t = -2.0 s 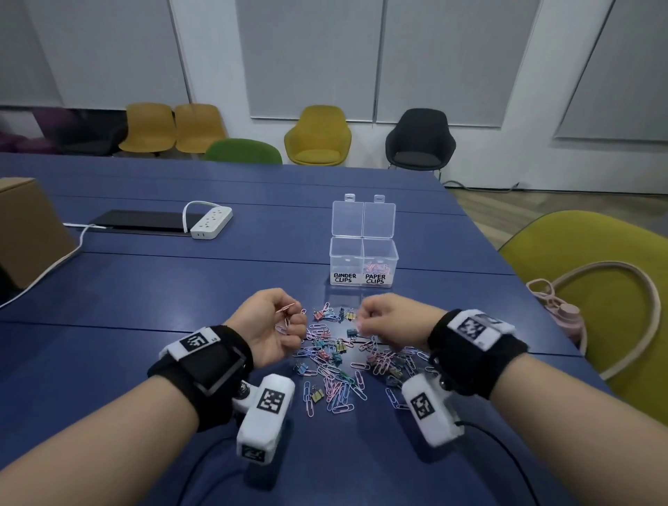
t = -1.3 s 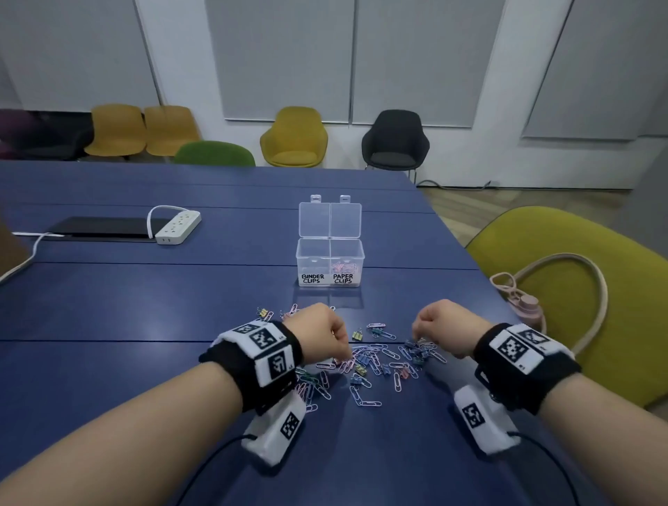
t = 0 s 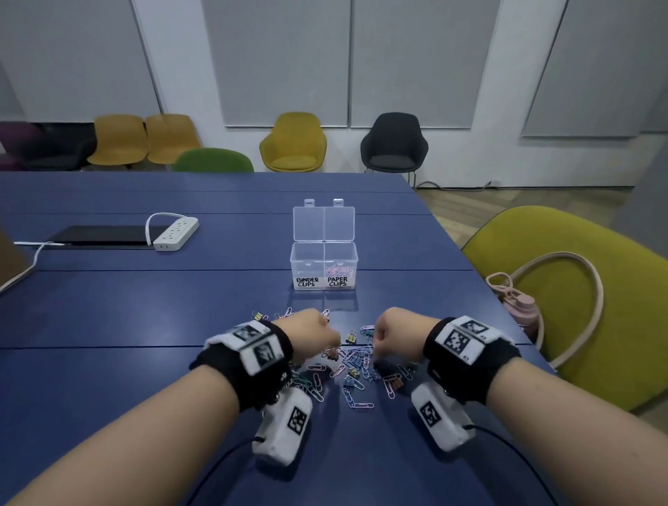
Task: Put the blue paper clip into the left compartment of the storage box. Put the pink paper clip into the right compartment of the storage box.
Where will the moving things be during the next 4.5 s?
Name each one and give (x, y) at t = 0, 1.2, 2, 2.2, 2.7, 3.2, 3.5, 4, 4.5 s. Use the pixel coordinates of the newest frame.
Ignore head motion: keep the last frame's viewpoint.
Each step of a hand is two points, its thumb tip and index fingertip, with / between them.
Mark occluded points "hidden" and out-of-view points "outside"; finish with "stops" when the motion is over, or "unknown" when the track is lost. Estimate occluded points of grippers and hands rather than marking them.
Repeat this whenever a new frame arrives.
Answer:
left hand: (334, 342)/(326, 348) (324, 198)/(345, 223) (377, 309)/(378, 307) (369, 313)/(382, 314) (381, 328)/(387, 327) (367, 333)/(363, 325) (387, 313)/(393, 308) (395, 338)/(397, 323) (394, 335)/(390, 333)
right hand: (376, 354)/(384, 357) (358, 212)/(358, 228) (451, 331)/(440, 329) (434, 364)/(438, 351) (424, 348)/(418, 340) (426, 346)/(419, 344) (425, 344)/(421, 344) (432, 346)/(432, 345) (433, 323)/(423, 314)

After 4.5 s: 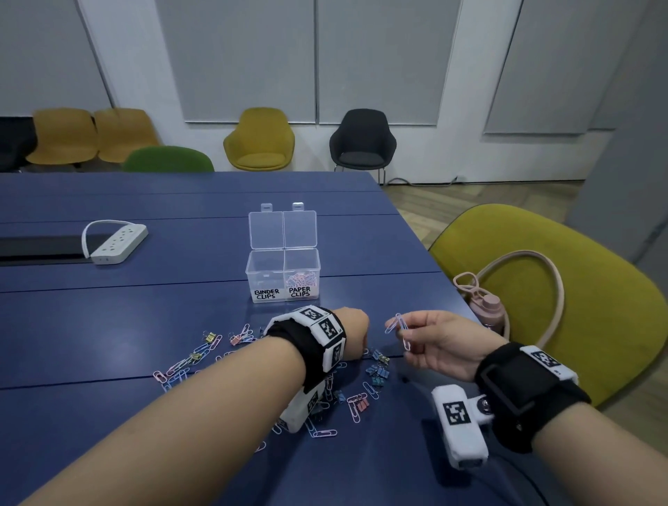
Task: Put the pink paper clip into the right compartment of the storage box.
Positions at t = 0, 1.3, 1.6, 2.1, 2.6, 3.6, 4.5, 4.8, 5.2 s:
left hand: (360, 348)/(355, 346) (330, 380)/(324, 367) (326, 372)/(324, 370) (319, 338)/(310, 346) (302, 361)/(294, 361) (296, 353)/(266, 368) (301, 394)/(283, 388) (296, 387)/(282, 386) (297, 391)/(278, 392)
right hand: (399, 335)/(388, 327) (355, 391)/(353, 386) (365, 381)/(371, 382) (340, 392)/(349, 379) (334, 381)/(341, 372) (336, 351)/(331, 359) (328, 370)/(323, 367) (325, 372)/(321, 350) (314, 359)/(320, 356)

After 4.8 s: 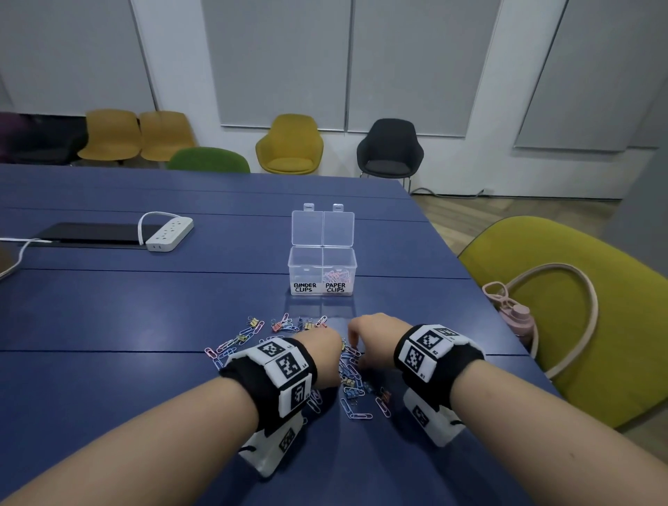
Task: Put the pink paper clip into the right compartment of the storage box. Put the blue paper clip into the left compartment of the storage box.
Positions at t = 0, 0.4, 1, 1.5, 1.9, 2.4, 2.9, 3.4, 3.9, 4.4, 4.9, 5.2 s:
small bunch of pink paper clips: hidden hidden (297, 320) (317, 267) (334, 246) hidden hidden hidden hidden hidden hidden hidden
left hand: (334, 373)/(323, 368) (335, 376)/(320, 373) (307, 306)/(309, 309) (326, 256)/(336, 256) (324, 209)/(347, 228) (310, 228)/(319, 244) (322, 343)/(328, 339) (325, 363)/(336, 339) (329, 348)/(331, 344) (326, 324)/(328, 321) (316, 335)/(302, 344) (316, 412)/(325, 382)
right hand: (360, 361)/(355, 341) (350, 349)/(355, 346) (362, 332)/(370, 328) (360, 318)/(357, 304) (359, 268)/(368, 276) (336, 217)/(333, 232) (375, 335)/(370, 335) (356, 375)/(358, 359) (361, 368)/(361, 356) (382, 341)/(386, 334) (383, 371)/(389, 381) (371, 410)/(401, 404)

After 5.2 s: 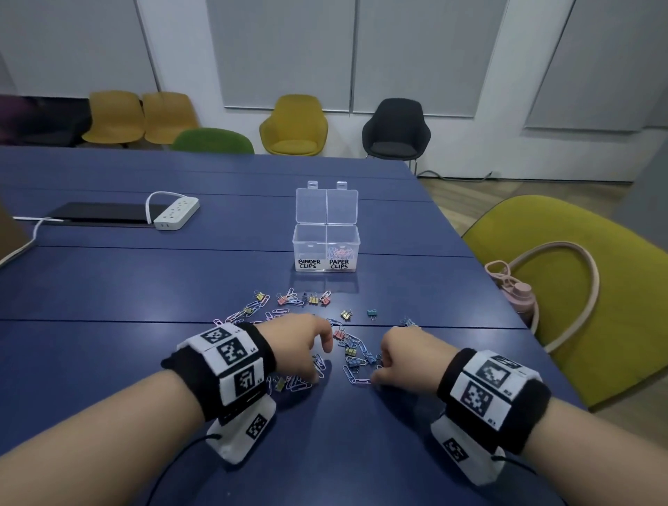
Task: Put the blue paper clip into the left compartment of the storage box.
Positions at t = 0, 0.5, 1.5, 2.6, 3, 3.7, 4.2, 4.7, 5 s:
small bunch of pink paper clips: hidden hidden (263, 330) hidden hidden hidden (278, 290) (292, 304) hidden
left hand: (320, 377)/(329, 350) (327, 360)/(327, 356) (273, 316)/(279, 310) (261, 356)/(272, 354) (258, 355)/(271, 358) (265, 336)/(275, 335) (286, 292)/(290, 281) (314, 295)/(322, 297) (332, 216)/(335, 226)
right hand: (372, 376)/(401, 371) (364, 379)/(377, 370) (351, 330)/(347, 315) (321, 361)/(327, 361) (331, 369)/(338, 367) (338, 323)/(341, 325) (342, 310)/(349, 311) (318, 301)/(342, 316) (347, 252)/(369, 264)

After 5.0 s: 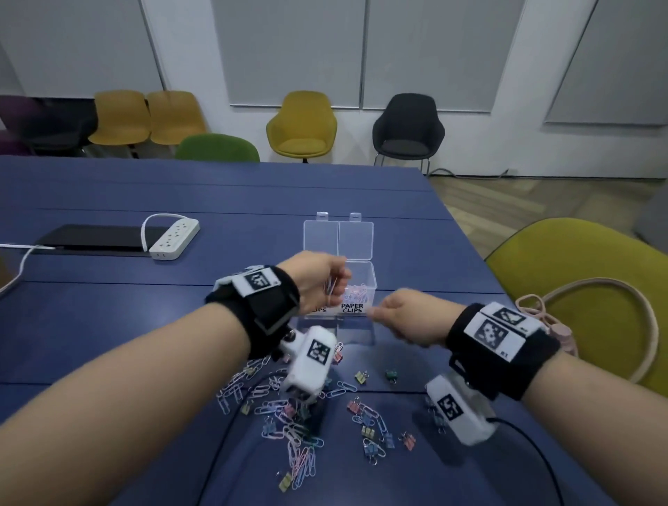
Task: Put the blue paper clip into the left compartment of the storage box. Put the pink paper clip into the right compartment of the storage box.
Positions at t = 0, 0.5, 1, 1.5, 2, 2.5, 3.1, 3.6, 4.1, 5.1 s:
left hand: (345, 261)/(349, 276) (329, 226)/(344, 245) (301, 370)/(299, 369) (281, 408)/(286, 401) (278, 395)/(290, 401) (267, 399)/(277, 402) (303, 434)/(305, 435) (310, 443)/(309, 441) (278, 372)/(287, 376) (306, 416)/(303, 410)
right hand: (364, 307)/(390, 326) (357, 216)/(357, 240) (337, 312)/(340, 318) (321, 447)/(309, 414) (327, 419)/(323, 423) (321, 431)/(298, 433) (343, 430)/(335, 435) (351, 398)/(372, 396) (339, 392)/(357, 394) (354, 388)/(362, 401)

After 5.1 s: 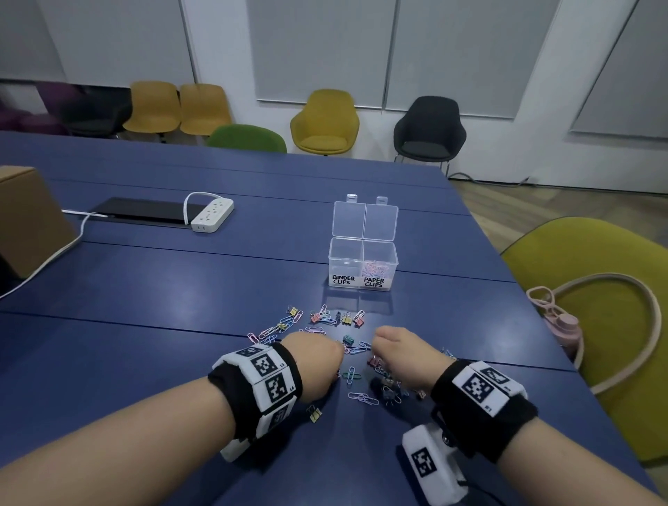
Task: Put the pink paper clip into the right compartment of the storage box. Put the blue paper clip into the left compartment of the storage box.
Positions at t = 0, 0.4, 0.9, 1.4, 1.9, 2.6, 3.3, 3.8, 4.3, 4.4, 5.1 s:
left hand: (331, 366)/(328, 362) (328, 333)/(332, 339) (350, 320)/(351, 321) (371, 207)/(378, 221) (297, 288)/(299, 287) (287, 331)/(290, 333) (291, 337)/(296, 330) (289, 310)/(301, 309) (329, 363)/(318, 363) (332, 369)/(320, 362) (326, 371)/(319, 365)
right hand: (375, 343)/(383, 351) (383, 352)/(382, 353) (395, 335)/(417, 351) (399, 206)/(394, 218) (374, 259)/(373, 265) (316, 320)/(312, 325) (326, 330)/(325, 331) (333, 324)/(335, 321) (353, 353)/(362, 355) (355, 366)/(349, 363) (362, 376)/(367, 373)

